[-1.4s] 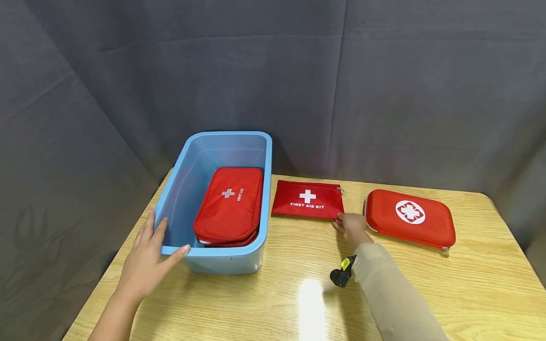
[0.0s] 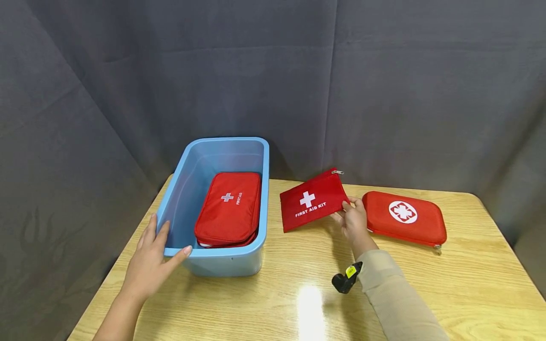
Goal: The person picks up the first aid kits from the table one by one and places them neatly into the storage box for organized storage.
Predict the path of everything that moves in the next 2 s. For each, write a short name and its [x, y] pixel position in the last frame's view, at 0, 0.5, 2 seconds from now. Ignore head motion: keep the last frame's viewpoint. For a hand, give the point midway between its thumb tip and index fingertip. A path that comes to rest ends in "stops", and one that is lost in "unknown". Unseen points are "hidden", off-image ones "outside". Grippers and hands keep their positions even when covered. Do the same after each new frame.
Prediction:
flat red first aid kit zipper pouch: [312, 201] [314, 202] [313, 171]
right hand: [341, 198] [343, 194] [354, 170]

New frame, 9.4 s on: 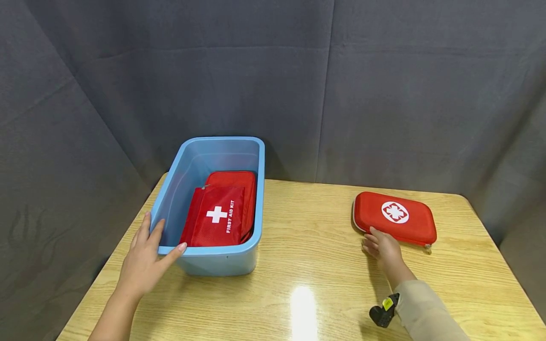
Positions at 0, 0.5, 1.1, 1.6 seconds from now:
right hand: [365, 224] [383, 227] [401, 226] [402, 225]

